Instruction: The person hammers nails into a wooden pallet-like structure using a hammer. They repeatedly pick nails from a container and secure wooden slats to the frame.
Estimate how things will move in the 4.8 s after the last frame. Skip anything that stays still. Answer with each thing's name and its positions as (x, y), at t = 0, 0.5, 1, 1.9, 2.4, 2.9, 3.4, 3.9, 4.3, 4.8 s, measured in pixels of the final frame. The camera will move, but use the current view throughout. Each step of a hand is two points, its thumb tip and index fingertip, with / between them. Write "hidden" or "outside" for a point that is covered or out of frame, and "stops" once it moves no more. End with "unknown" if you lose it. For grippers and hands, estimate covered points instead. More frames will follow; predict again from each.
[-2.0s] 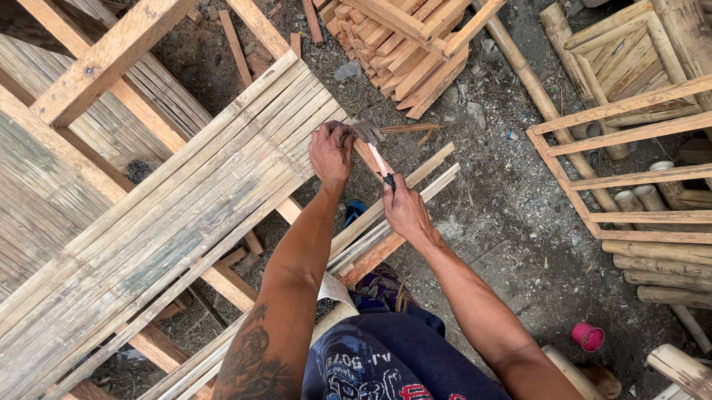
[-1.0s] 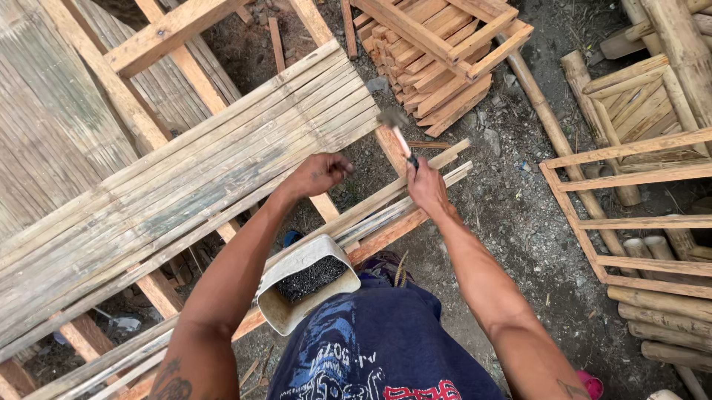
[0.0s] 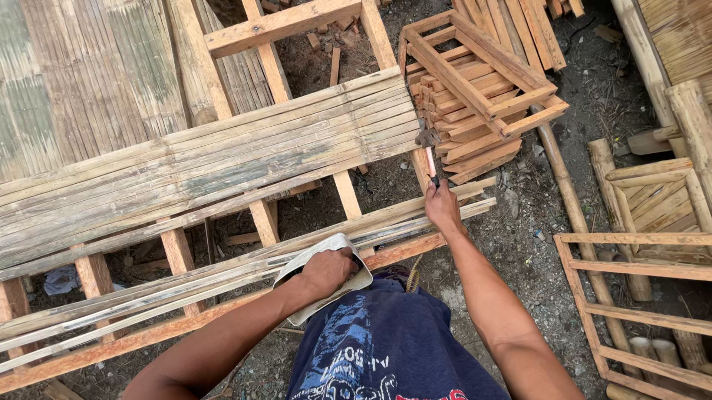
claw hammer: (431, 158) (386, 178) (365, 179) (375, 182) (360, 177) (374, 164) (361, 174) (352, 170) (336, 174) (293, 191)
left hand: (346, 275)/(354, 272) (330, 174)/(331, 169) (339, 169)/(337, 164) (311, 187)/(307, 167) (313, 189)/(308, 169) (314, 187)/(309, 172) (342, 274)/(344, 269) (339, 281)/(339, 276) (275, 195)/(271, 186) (279, 189)/(273, 186)
right hand: (431, 183)/(436, 187) (394, 205)/(399, 206) (376, 200)/(379, 200) (377, 194)/(375, 179) (378, 203)/(383, 205) (385, 193)/(393, 196) (372, 198)/(380, 196) (362, 196)/(373, 195) (347, 197)/(358, 197) (310, 204)/(313, 200)

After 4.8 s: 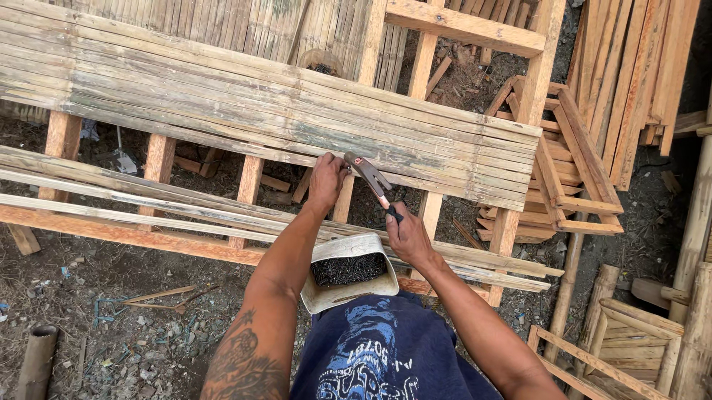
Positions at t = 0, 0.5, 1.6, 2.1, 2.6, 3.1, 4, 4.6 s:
claw hammer: (377, 189) (373, 174) (390, 209) (379, 175) (391, 178) (363, 195) (292, 163) (279, 158)
greenish bamboo slat: (245, 148) (245, 142) (245, 143) (243, 142) (244, 160) (244, 160) (244, 160) (52, 83)
left hand: (348, 170)/(344, 164) (344, 170)/(343, 165) (305, 145)/(306, 160) (306, 142)/(305, 157) (355, 249)/(359, 249) (342, 283)/(346, 275) (252, 140)/(250, 132) (265, 143)/(265, 135)
right hand: (388, 211)/(389, 207) (387, 206)/(393, 209) (386, 209)/(382, 203) (392, 199)/(401, 200) (400, 206)/(406, 200) (375, 221)/(382, 221) (298, 188)/(308, 193) (291, 190)/(299, 194)

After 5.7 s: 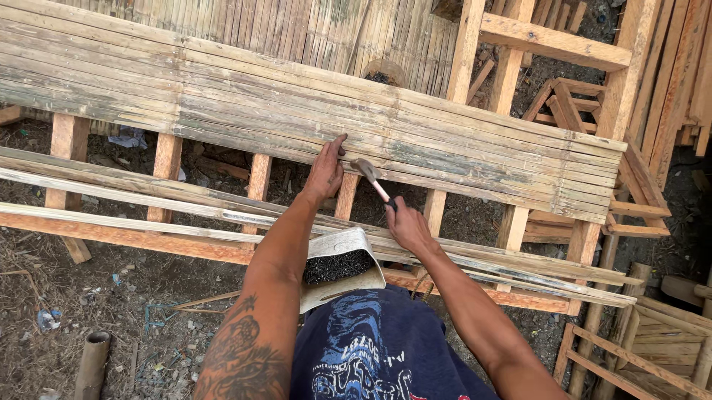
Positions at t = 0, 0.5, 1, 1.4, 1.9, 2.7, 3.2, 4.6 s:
claw hammer: (376, 184) (393, 161) (384, 174) (383, 184) (380, 181) (273, 156) (274, 162) (284, 152)
greenish bamboo slat: (176, 129) (177, 131) (174, 131) (174, 131) (174, 131) (55, 105) (53, 105) (45, 116)
left hand: (335, 165)/(346, 134) (333, 166)/(342, 132) (350, 217)/(355, 213) (358, 279)/(358, 270) (351, 299)/(354, 291) (267, 145)/(263, 139) (267, 147)/(264, 142) (236, 164)/(246, 139)
right hand: (390, 210)/(397, 212) (397, 195)/(403, 197) (392, 199)/(398, 200) (395, 208)/(402, 207) (387, 206)/(396, 210) (279, 189)/(288, 193) (284, 185)/(295, 187) (293, 184)/(305, 186)

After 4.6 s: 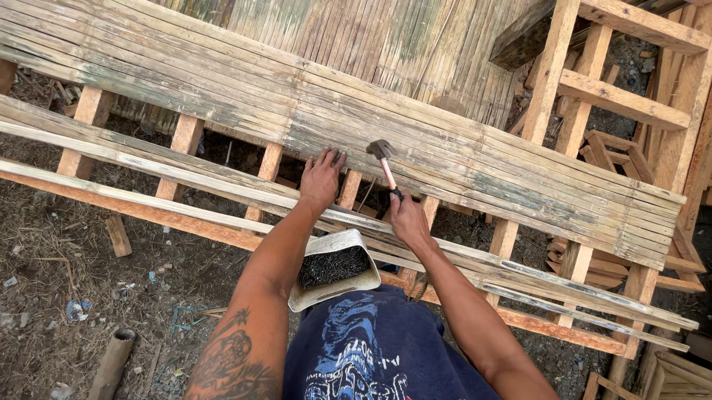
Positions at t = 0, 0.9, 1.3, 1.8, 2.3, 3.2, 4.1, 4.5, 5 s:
claw hammer: (386, 168) (384, 179) (375, 175) (338, 151) (313, 130) (311, 123) (309, 130) (310, 140) (305, 106)
greenish bamboo slat: (195, 111) (188, 121) (188, 121) (188, 121) (78, 62) (75, 62) (74, 61) (100, 91) (93, 80)
left hand: (331, 173)/(343, 151) (353, 268)/(358, 258) (350, 286)/(351, 278) (281, 178)/(283, 164) (275, 118)/(272, 113) (273, 125)/(268, 119) (264, 121)/(260, 116) (250, 116)/(253, 124) (254, 120)/(257, 126)
right hand: (392, 199)/(398, 201) (390, 205)/(396, 209) (382, 201)/(388, 204) (345, 177)/(348, 186) (323, 163)/(328, 170) (320, 151)/(329, 162) (314, 159)/(325, 160) (317, 164)/(327, 171) (311, 147)/(321, 153)

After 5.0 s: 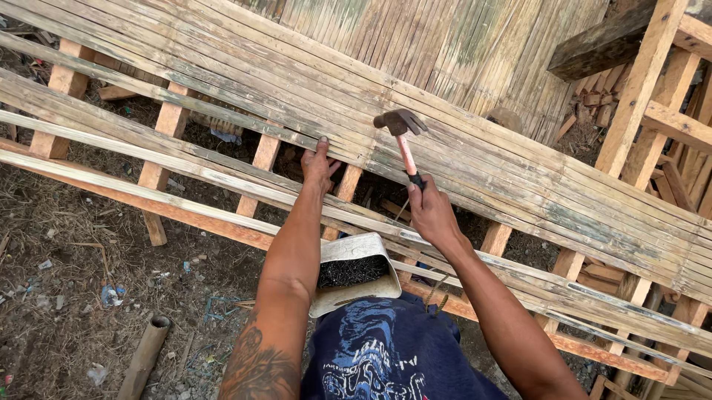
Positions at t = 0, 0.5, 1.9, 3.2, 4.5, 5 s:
claw hammer: (405, 148) (432, 158) (381, 185) (299, 140) (328, 156) (301, 129)
greenish bamboo slat: (178, 100) (179, 103) (180, 115) (118, 69) (139, 76) (130, 70)
left hand: (326, 143)/(323, 146) (324, 141)/(323, 157) (354, 293)/(359, 283) (280, 128)/(279, 119) (229, 87)/(242, 115) (226, 83)/(241, 111)
right hand: (410, 191)/(414, 195) (416, 184)/(412, 187) (391, 213)/(399, 212) (314, 176)/(321, 181) (323, 171)/(328, 170) (317, 172)/(320, 176)

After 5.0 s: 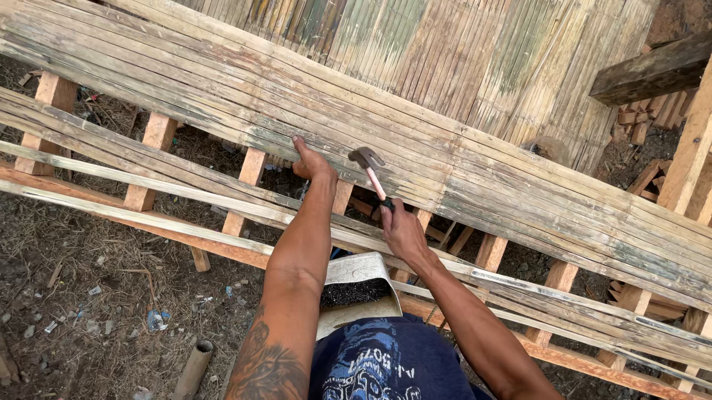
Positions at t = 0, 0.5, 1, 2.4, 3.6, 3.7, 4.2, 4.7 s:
claw hammer: (373, 178) (405, 194) (511, 284) (656, 366) (670, 331) (647, 319) (619, 309) (624, 307)
greenish bamboo slat: (211, 127) (233, 132) (341, 133) stops
thin pale bamboo slat: (184, 227) (184, 227) (184, 227) (450, 278) (418, 259) (408, 254) (382, 244) (397, 245)
white-streaked bamboo slat: (534, 290) (534, 290) (534, 290) (534, 290) (585, 297) (568, 289) (556, 287) (548, 316)
left hand: (296, 132)/(305, 155) (303, 140)/(307, 153) (454, 337)/(451, 338) (653, 385)/(658, 376) (623, 349)/(625, 344) (600, 336)/(600, 332) (507, 304)/(501, 305) (513, 307)/(506, 308)
right hand: (390, 220)/(390, 222) (409, 219)/(419, 221) (507, 315)/(506, 317) (636, 376)/(635, 378) (672, 352)/(678, 339) (651, 344)/(656, 330) (632, 334)/(630, 319) (628, 326)/(631, 320)

